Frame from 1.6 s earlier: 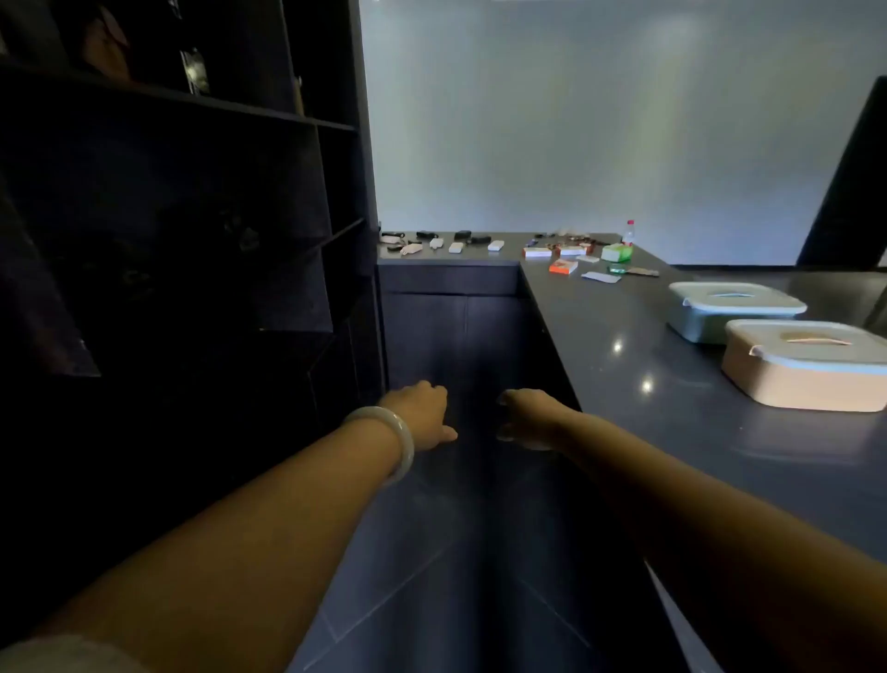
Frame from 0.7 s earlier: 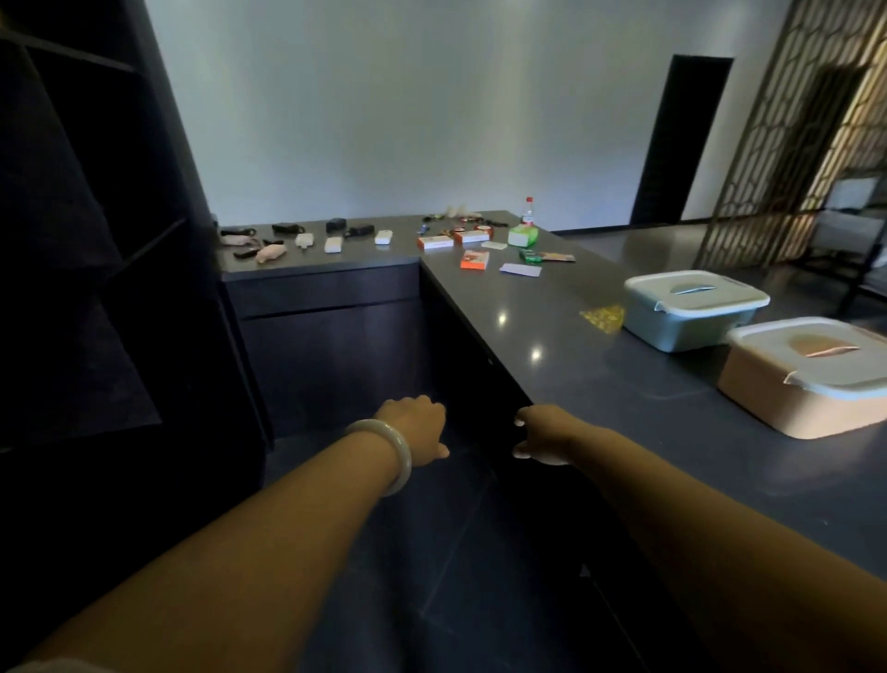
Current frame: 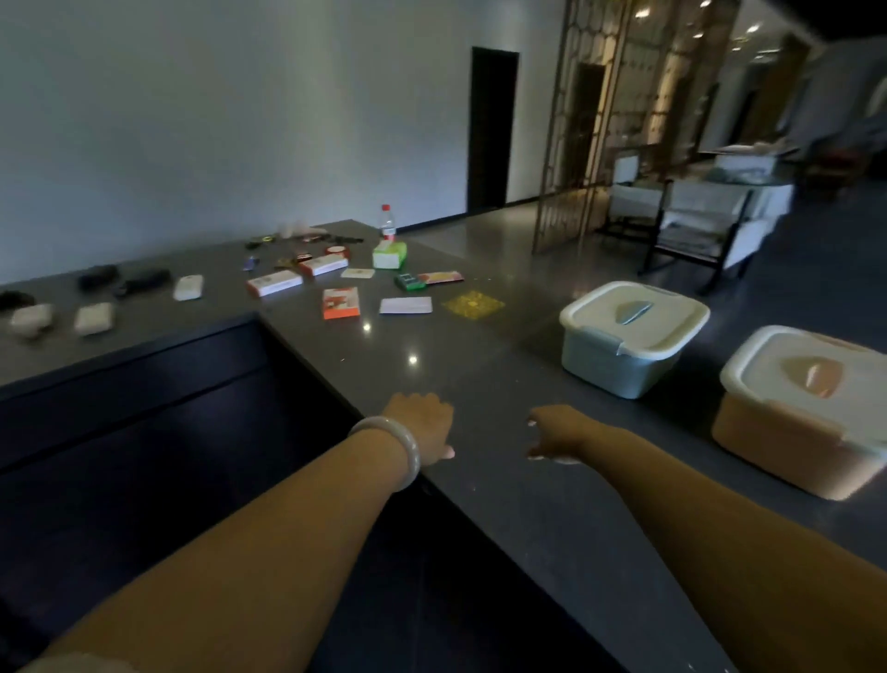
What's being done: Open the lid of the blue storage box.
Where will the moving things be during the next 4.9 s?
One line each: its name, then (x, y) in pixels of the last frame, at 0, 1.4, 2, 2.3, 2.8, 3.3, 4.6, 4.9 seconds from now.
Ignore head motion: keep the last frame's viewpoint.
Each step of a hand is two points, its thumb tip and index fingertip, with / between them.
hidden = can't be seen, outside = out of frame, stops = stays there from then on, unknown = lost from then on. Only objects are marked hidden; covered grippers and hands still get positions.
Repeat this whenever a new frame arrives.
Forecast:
blue storage box: (624, 358) (610, 368) (592, 366) (548, 379) (416, 370) (380, 375) (368, 363) (368, 363)
cream lid with blue handle: (635, 315) (632, 317) (606, 317) (567, 327) (437, 317) (398, 321) stops
left hand: (455, 447)/(440, 418) (601, 291)/(593, 286) (570, 298)/(561, 293) (535, 304)/(529, 306) (415, 296)/(414, 299) (378, 301)/(379, 304) (383, 315)/(400, 302) (383, 316)/(402, 304)
right hand: (525, 454)/(528, 420) (667, 317)/(708, 314) (654, 327)/(674, 326) (614, 335)/(634, 341) (469, 328)/(482, 334) (427, 330)/(446, 334) (339, 347)/(343, 331) (332, 343)/(348, 330)

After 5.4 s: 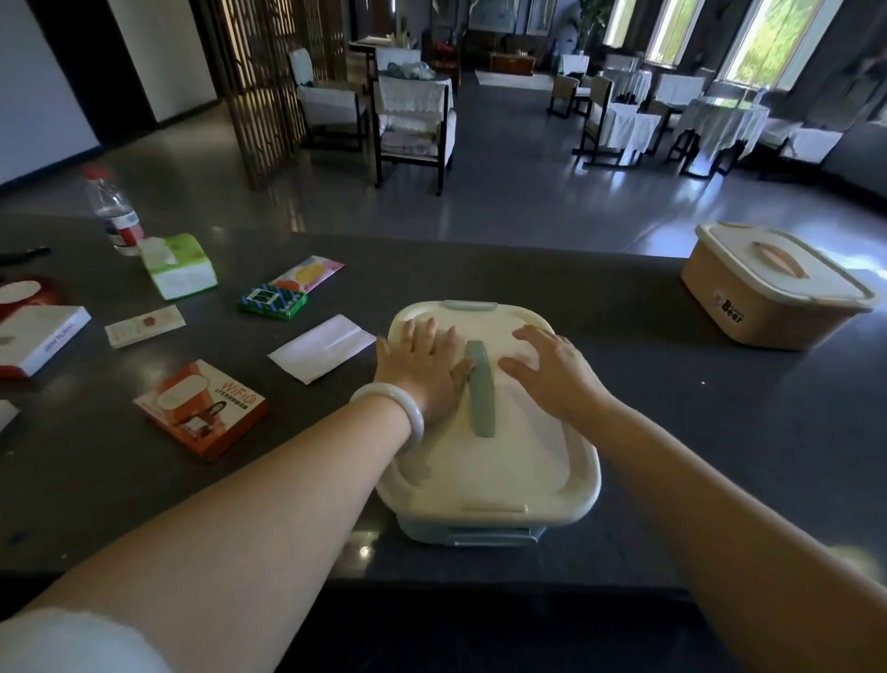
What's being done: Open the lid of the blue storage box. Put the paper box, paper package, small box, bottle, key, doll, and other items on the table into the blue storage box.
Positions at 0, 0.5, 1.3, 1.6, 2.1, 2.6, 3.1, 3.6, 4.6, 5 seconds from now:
cream lid with blue handle: (482, 402) (482, 402) (482, 402) (482, 402) (480, 405) (495, 391) (712, 370) (694, 449) (674, 443) (674, 443)
left hand: (468, 357)/(453, 321) (463, 365)/(454, 322) (466, 361)/(454, 324) (468, 357)/(453, 323) (428, 365)/(404, 327) (416, 359)/(412, 339) (641, 349)/(605, 309) (642, 442)/(606, 399) (662, 415)/(635, 395) (500, 382)/(481, 355)
right hand: (500, 357)/(512, 332) (468, 306)/(473, 307) (474, 304)/(476, 299) (506, 350)/(541, 311) (523, 386)/(563, 366) (541, 376)/(572, 369) (743, 352)/(758, 347) (718, 436)/(734, 430) (693, 398)/(688, 378) (580, 357)/(561, 328)

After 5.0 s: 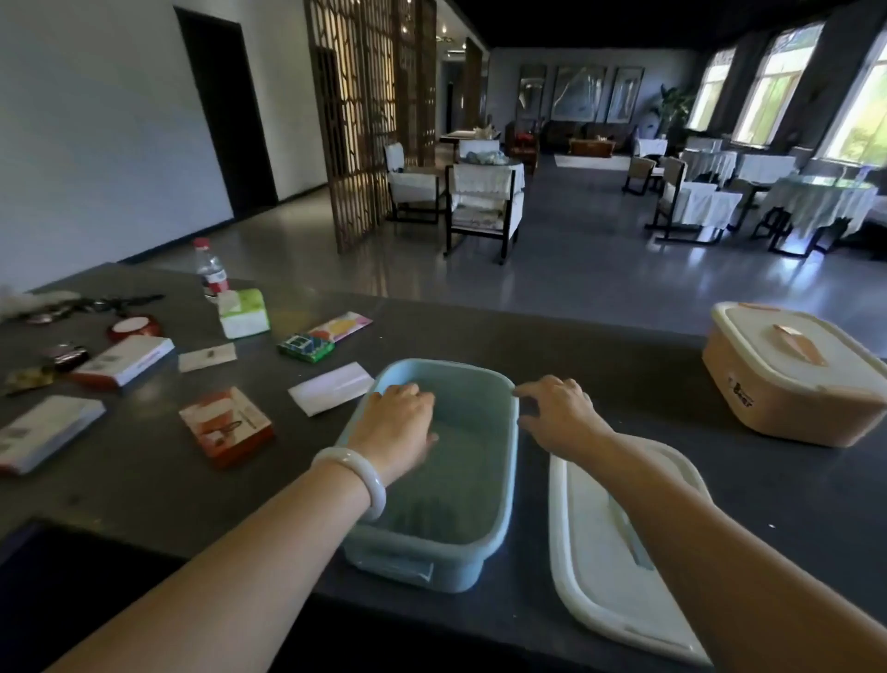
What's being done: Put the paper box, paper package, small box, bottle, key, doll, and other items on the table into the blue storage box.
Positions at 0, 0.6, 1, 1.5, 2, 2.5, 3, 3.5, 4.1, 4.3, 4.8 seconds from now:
white paper packet: (331, 389) (331, 389) (331, 389) (319, 388) (335, 391) (350, 392) (355, 403) (340, 407) (326, 326) (357, 312) (444, 412)
orange WiFi box: (226, 423) (226, 423) (226, 423) (233, 426) (253, 406) (271, 412) (274, 409) (277, 411) (250, 321) (272, 314) (388, 369)
left hand: (438, 427)/(429, 402) (177, 472)/(180, 421) (205, 450)/(205, 412) (240, 436)/(250, 391) (272, 403)/(266, 374) (264, 408)/(263, 381) (263, 405)/(249, 376) (261, 405)/(249, 391) (233, 313)/(218, 281) (251, 307)/(246, 278) (366, 352)/(359, 330)
right hand: (520, 415)/(511, 387) (284, 421)/(284, 393) (287, 408)/(290, 386) (311, 403)/(311, 374) (318, 407)/(336, 382) (336, 390)/(345, 362) (349, 386)/(350, 378) (341, 388)/(342, 382) (343, 308)/(338, 301) (377, 289)/(376, 282) (459, 387)/(456, 380)

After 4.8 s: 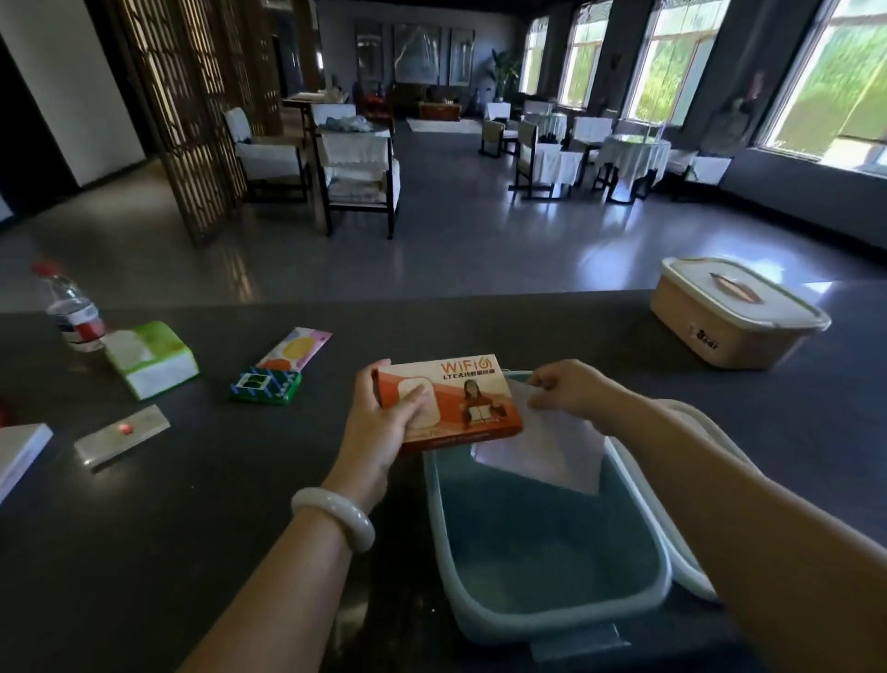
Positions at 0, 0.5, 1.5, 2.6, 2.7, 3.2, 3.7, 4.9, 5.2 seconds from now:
white paper packet: (543, 438) (538, 475) (525, 474) (533, 473) stops
orange WiFi box: (448, 401) (438, 433) (439, 434) (441, 430) (445, 426) (489, 410) (515, 440) (502, 467) (501, 465)
left hand: (424, 389)/(393, 360) (413, 421)/(374, 395) (413, 429)/(381, 403) (415, 419)/(381, 393) (419, 415)/(386, 388) (474, 395)/(433, 363) (441, 414)/(421, 391) (433, 417)/(416, 392) (434, 418)/(415, 390)
right hand: (527, 401)/(522, 395) (493, 448)/(486, 448) (509, 499)/(486, 456) (506, 459)/(492, 422) (509, 423)/(499, 399) (481, 443)/(468, 361) (510, 475)/(496, 406) (509, 510)/(487, 425) (511, 512)/(490, 420)

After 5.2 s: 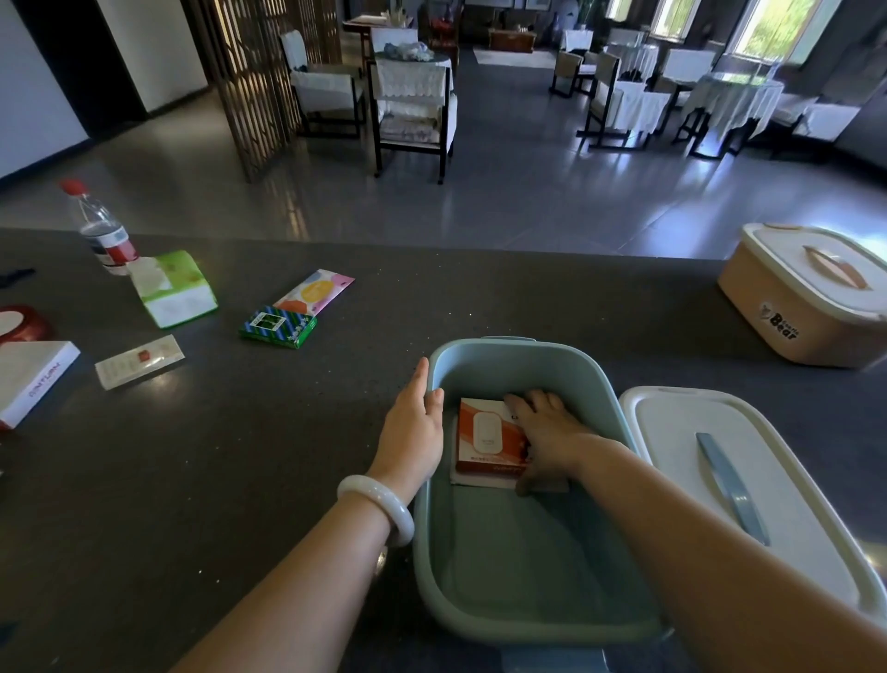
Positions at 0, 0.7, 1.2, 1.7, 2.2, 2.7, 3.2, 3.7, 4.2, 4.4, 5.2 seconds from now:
orange WiFi box: (509, 441) (520, 469) stops
white and orange QR-code box: (31, 379) (31, 379) (31, 379) (31, 379) (31, 379) (31, 379) (7, 417) (28, 439) (65, 435) (101, 394) (468, 334)
white and orange QR-code box: hidden hidden outside outside outside outside outside outside outside outside (316, 377)
left hand: (436, 384)/(421, 351) (440, 385)/(425, 353) (346, 400)/(334, 379) (140, 483)/(116, 450) outside outside outside outside outside outside (348, 399)/(306, 333)
right hand: (513, 492)/(505, 391) (505, 446)/(511, 383) (423, 360)/(410, 328) (212, 427)/(197, 381) (14, 443)/(16, 388) (16, 431)/outside outside (22, 460)/outside (43, 479)/(10, 396) (69, 438)/(70, 345) (440, 372)/(468, 266)

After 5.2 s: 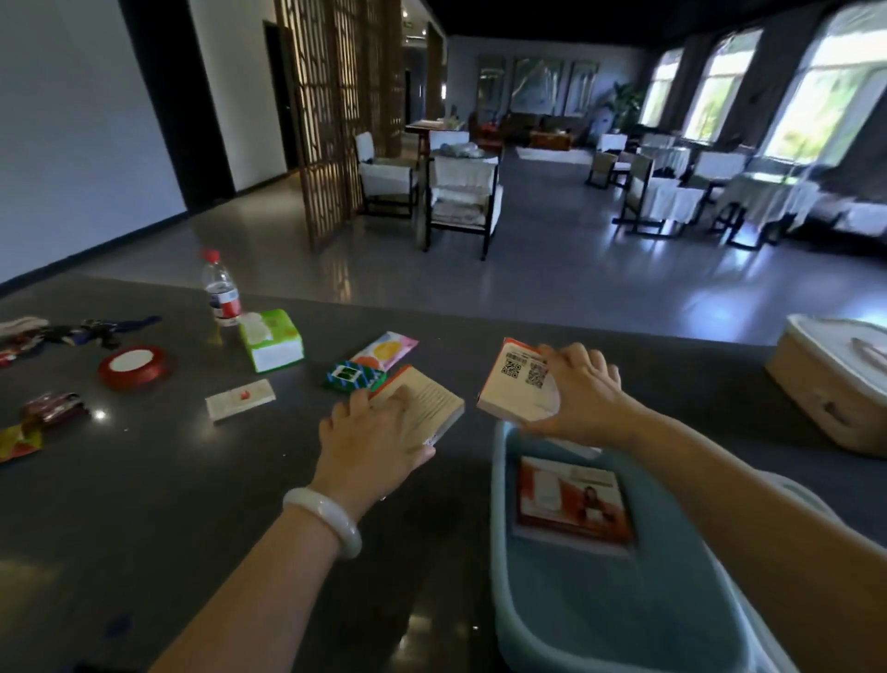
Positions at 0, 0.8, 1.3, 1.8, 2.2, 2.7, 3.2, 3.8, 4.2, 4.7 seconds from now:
white and orange QR-code box: (541, 394) (599, 480) (583, 484) (582, 483) (585, 484) (586, 484) (603, 501) stops
white and orange QR-code box: (405, 422) (491, 455) (490, 453) (491, 453) (490, 453) (489, 453) (514, 451) (555, 463) (580, 464) (576, 478)
left hand: (435, 442)/(402, 384) (533, 469)/(484, 418) (527, 474)/(479, 420) (527, 473)/(482, 415) (527, 473)/(482, 416) (526, 473)/(482, 414) (541, 485)/(510, 407) (551, 506)/(532, 397) (544, 474)/(515, 407) (514, 466)/(499, 417)
right hand: (514, 425)/(539, 338) (577, 518)/(566, 432) (556, 519)/(566, 441) (557, 509)/(558, 441) (558, 511)/(560, 443) (558, 513)/(559, 445) (572, 499)/(568, 399) (572, 511)/(549, 405) (586, 504)/(571, 411) (578, 516)/(575, 427)

